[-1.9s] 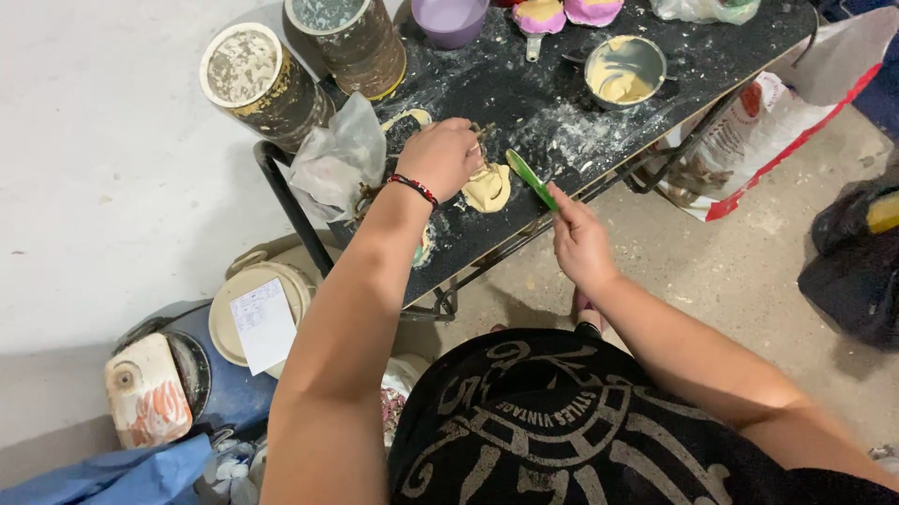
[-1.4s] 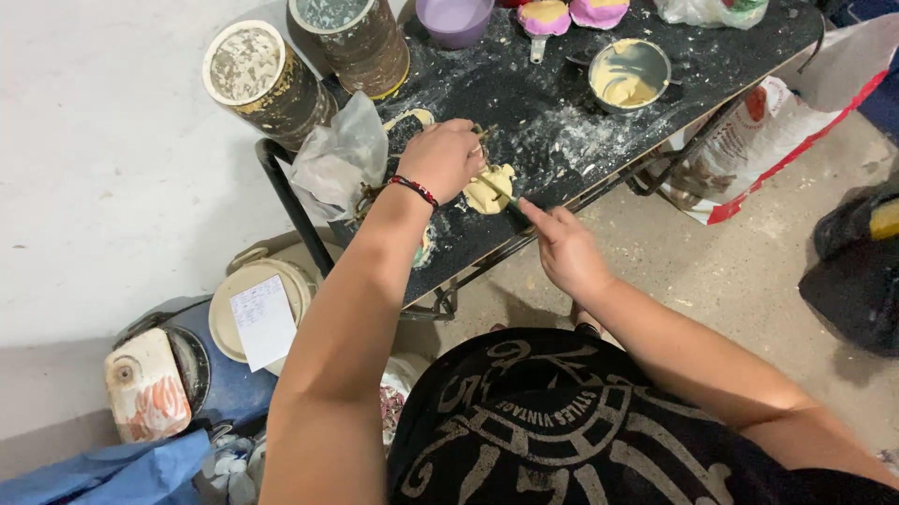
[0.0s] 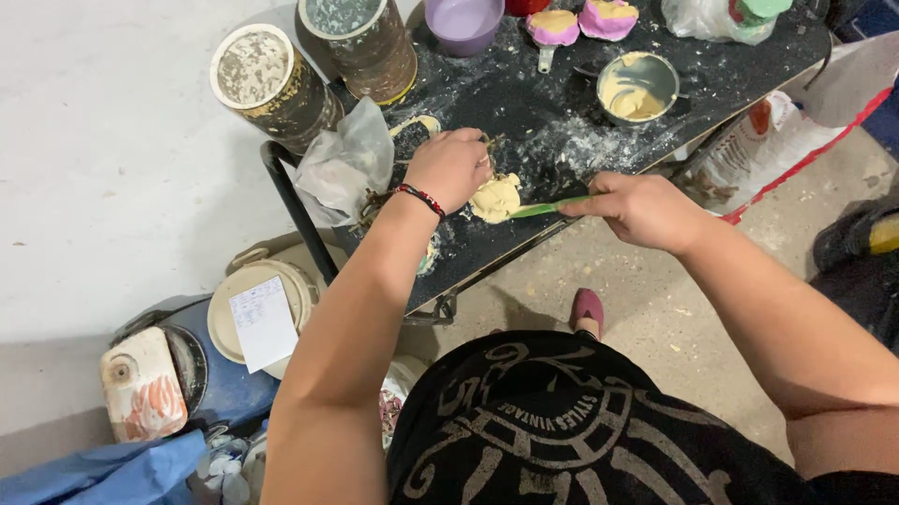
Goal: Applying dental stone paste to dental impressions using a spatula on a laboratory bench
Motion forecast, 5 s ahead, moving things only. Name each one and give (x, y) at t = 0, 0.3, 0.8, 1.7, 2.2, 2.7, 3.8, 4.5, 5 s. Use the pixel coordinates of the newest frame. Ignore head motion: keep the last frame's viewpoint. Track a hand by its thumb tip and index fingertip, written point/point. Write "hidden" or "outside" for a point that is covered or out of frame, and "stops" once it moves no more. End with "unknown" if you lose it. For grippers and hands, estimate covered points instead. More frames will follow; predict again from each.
green plastic spatula: (544, 209) (537, 192) (526, 197) (561, 204) (532, 205) (521, 206) (669, 102) (685, 100) (685, 100)
green dental cast: (759, 11) (759, 11) (759, 11) (759, 11) (759, 11) (759, 11) (759, 11) outside outside
left hand: (486, 169)/(482, 165) (486, 169)/(483, 165) (487, 168)/(483, 164) (487, 169)/(485, 164) (488, 167)/(486, 160) (469, 133)/(463, 139) (513, 218)/(513, 210) (711, 188)/(706, 174) (739, 171)/(735, 156)
right hand: (601, 206)/(564, 209) (597, 206)/(566, 198) (560, 223)/(547, 203) (589, 234)/(583, 211) (560, 238)/(551, 210) (553, 231)/(539, 212) (708, 91)/(697, 92) (750, 28)/outside (762, 13)/outside

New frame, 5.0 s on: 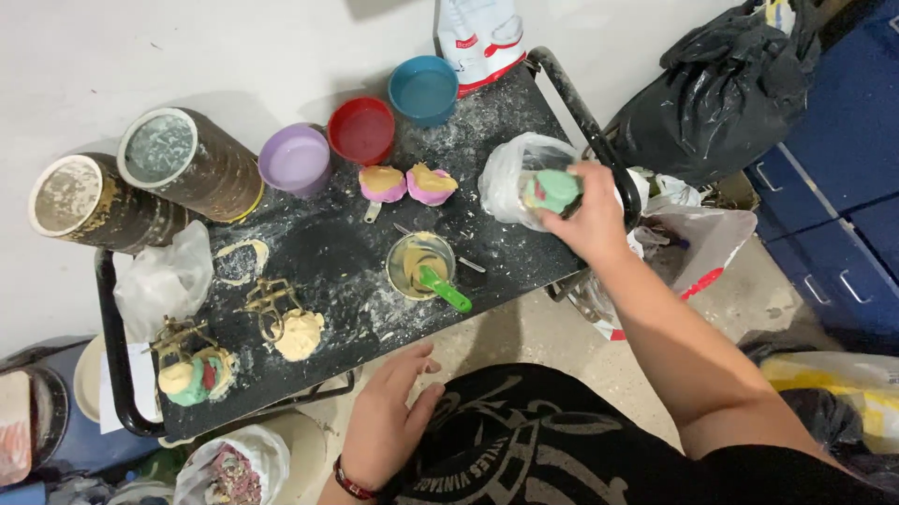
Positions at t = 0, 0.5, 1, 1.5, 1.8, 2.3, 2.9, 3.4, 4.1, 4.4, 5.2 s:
green dental cast: (552, 191) (445, 300) (266, 467) outside (288, 468) (285, 425) (286, 405) (264, 424) (268, 426) (265, 429) (263, 436)
left hand: (437, 387)/(435, 373) (451, 318)/(413, 257) (286, 477)/(228, 437) outside/(198, 471) (300, 483)/(273, 438) (289, 441)/(268, 405) (285, 424)/(262, 391) (262, 440)/(239, 408) (263, 449)/(241, 415) (261, 452)/(238, 418) (261, 457)/(237, 424)
right hand: (536, 215)/(571, 170) (448, 332)/(433, 259) (306, 474)/(274, 409) outside/(214, 468) (312, 493)/(309, 426) (306, 441)/(297, 389) (300, 335)/(300, 319) (279, 310)/(289, 301) (264, 308)/(254, 289) (260, 287)/(250, 261) (264, 276)/(265, 245)

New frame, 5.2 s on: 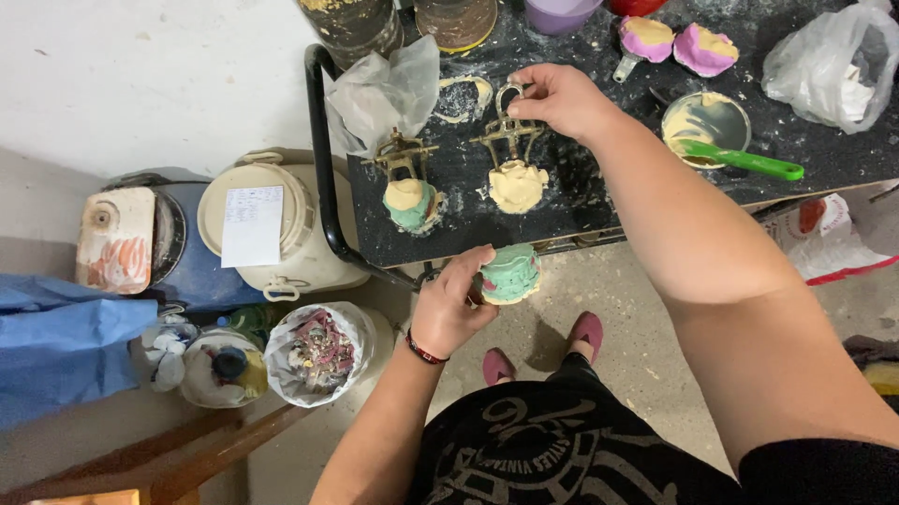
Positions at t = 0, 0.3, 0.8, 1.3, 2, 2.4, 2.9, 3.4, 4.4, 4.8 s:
green dental cast: (508, 274) (511, 274) (516, 213) (527, 183) (527, 181) (524, 182) stops
left hand: (485, 299)/(490, 252) (486, 299)/(493, 252) (496, 238)/(501, 195) (502, 203)/(517, 160) (504, 207)/(516, 163) (495, 201)/(513, 167) (494, 197)/(510, 166) (492, 198)/(509, 169) (491, 201)/(497, 179) (486, 197)/(499, 175)
right hand: (511, 112)/(511, 80) (515, 118)/(516, 76) (556, 229)/(548, 168) (545, 208)/(549, 148) (541, 199)/(547, 143) (541, 199)/(541, 154) (540, 192)/(537, 150) (540, 195)/(537, 155) (571, 186)/(543, 168) (570, 186)/(542, 164)

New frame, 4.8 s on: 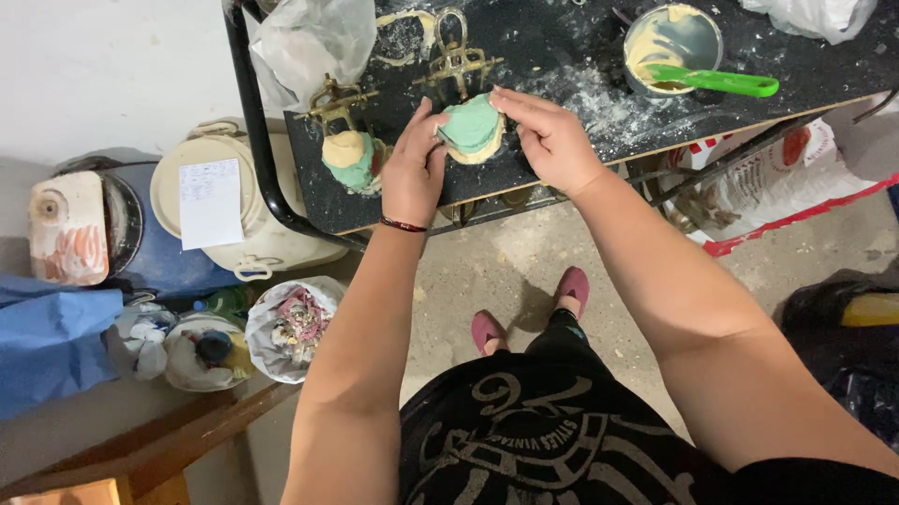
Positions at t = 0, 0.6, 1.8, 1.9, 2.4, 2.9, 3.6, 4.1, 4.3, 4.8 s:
left hand: (437, 146)/(446, 117) (432, 142)/(445, 116) (435, 146)/(428, 105) (436, 146)/(428, 105) (432, 152)/(428, 107) (429, 151)/(425, 104) (442, 132)/(403, 102) stops
right hand: (526, 125)/(492, 100) (525, 127)/(492, 100) (470, 19)/(490, 13) (465, 20)/outside (471, 41)/(467, 34) (492, 86)/(470, 96) (501, 114)/(506, 86) stops

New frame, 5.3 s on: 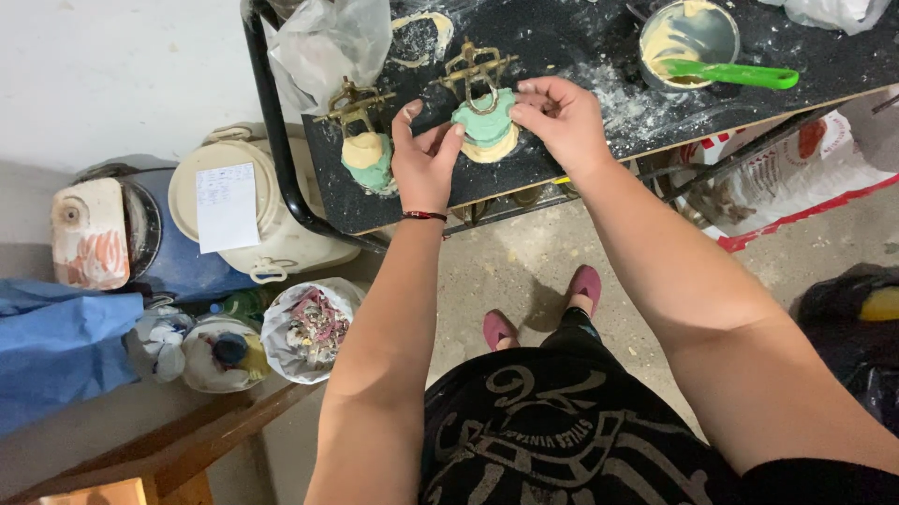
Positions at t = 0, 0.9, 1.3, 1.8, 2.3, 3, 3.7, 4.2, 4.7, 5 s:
green plastic spatula: (736, 74) (736, 74) (736, 74) (736, 74) (736, 74) (736, 74) (739, 57) (480, 179) (511, 178) (531, 172)
left hand: (460, 127)/(423, 107) (460, 130)/(420, 108) (458, 129)/(420, 107) (458, 130)/(422, 109) (458, 129)/(422, 108) (445, 143)/(421, 124) (456, 229)/(449, 195) (448, 240)/(454, 211) stops
right hand: (512, 111)/(518, 86) (512, 113)/(517, 89) (511, 113)/(517, 90) (511, 113)/(517, 91) (511, 112)/(516, 91) (541, 105)/(541, 94) (760, 67)/(793, 96) (498, 206)/(504, 199) (529, 209)/(535, 198) (546, 201)/(554, 187)

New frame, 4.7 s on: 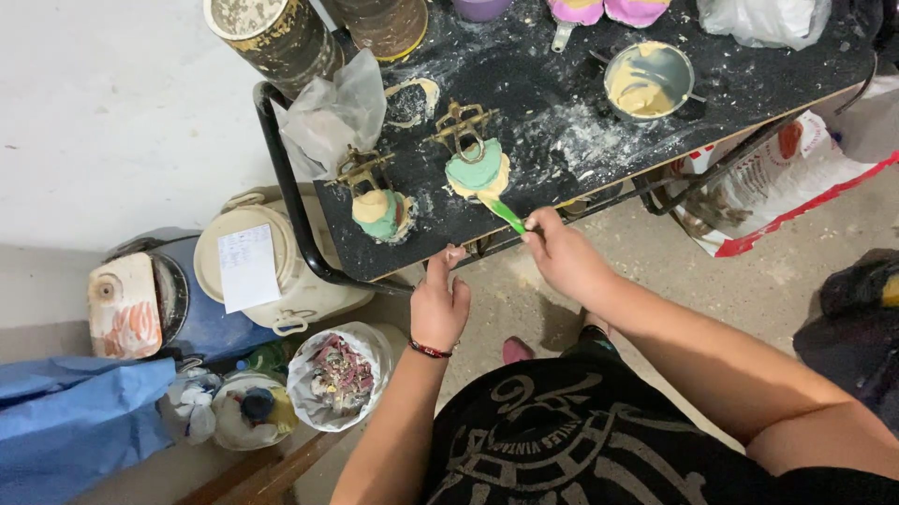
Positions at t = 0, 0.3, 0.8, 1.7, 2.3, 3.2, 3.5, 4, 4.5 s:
green plastic spatula: (506, 215) (523, 206) (532, 185) (683, 88) (766, 72) (553, 147) (535, 155) (536, 195) (527, 236)
grey mixing bowl with yellow paste: (649, 80) (649, 80) (649, 80) (663, 76) (657, 84) (503, 272) (481, 287) (465, 288) (465, 270)
left hand: (454, 281)/(456, 254) (455, 281)/(458, 252) (456, 279)/(457, 250) (679, 128)/(641, 25) (687, 130)/(634, 37) (456, 282)/(486, 259) (433, 295)/(462, 271) (412, 300)/(438, 272) (415, 267)/(442, 245)
right hand: (525, 240)/(530, 230) (541, 231)/(546, 217) (548, 220)/(550, 205) (726, 115)/(711, 99) (801, 94)/(784, 72) (574, 158)/(558, 145) (562, 159)/(546, 148) (562, 200)/(549, 190) (547, 244)/(533, 228)

